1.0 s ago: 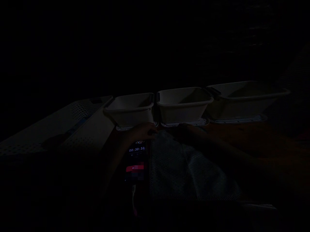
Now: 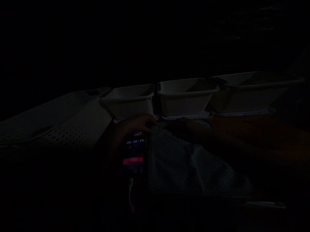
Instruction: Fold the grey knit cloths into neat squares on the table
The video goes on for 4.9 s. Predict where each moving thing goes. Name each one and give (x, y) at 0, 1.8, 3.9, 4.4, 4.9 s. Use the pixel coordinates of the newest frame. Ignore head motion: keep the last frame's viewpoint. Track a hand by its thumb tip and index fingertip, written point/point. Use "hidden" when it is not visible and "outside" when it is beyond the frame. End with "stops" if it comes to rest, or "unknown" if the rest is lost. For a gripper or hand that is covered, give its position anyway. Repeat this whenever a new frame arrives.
left hand: (154, 133)/(159, 126) (176, 134)/(180, 131) (154, 128)/(161, 132) (152, 125)/(159, 128) (147, 123)/(156, 127)

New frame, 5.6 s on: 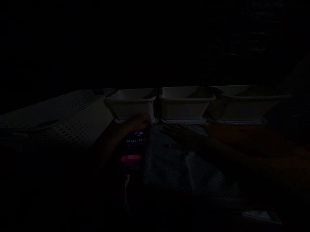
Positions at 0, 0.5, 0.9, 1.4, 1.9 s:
left hand: (147, 124)/(152, 127) (157, 135)/(161, 131) (155, 139)/(161, 132) stops
right hand: (170, 148)/(162, 130) (172, 139)/(164, 130) (170, 149)/(162, 129) (171, 144)/(161, 130) (172, 150)/(163, 131)

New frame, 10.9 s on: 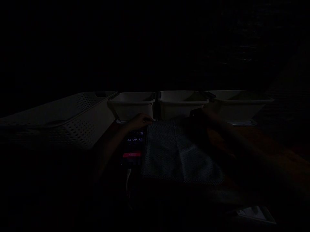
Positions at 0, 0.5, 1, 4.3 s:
left hand: (153, 123)/(154, 123) (151, 123)/(154, 121) (152, 124)/(153, 122) (155, 138)/(161, 129)

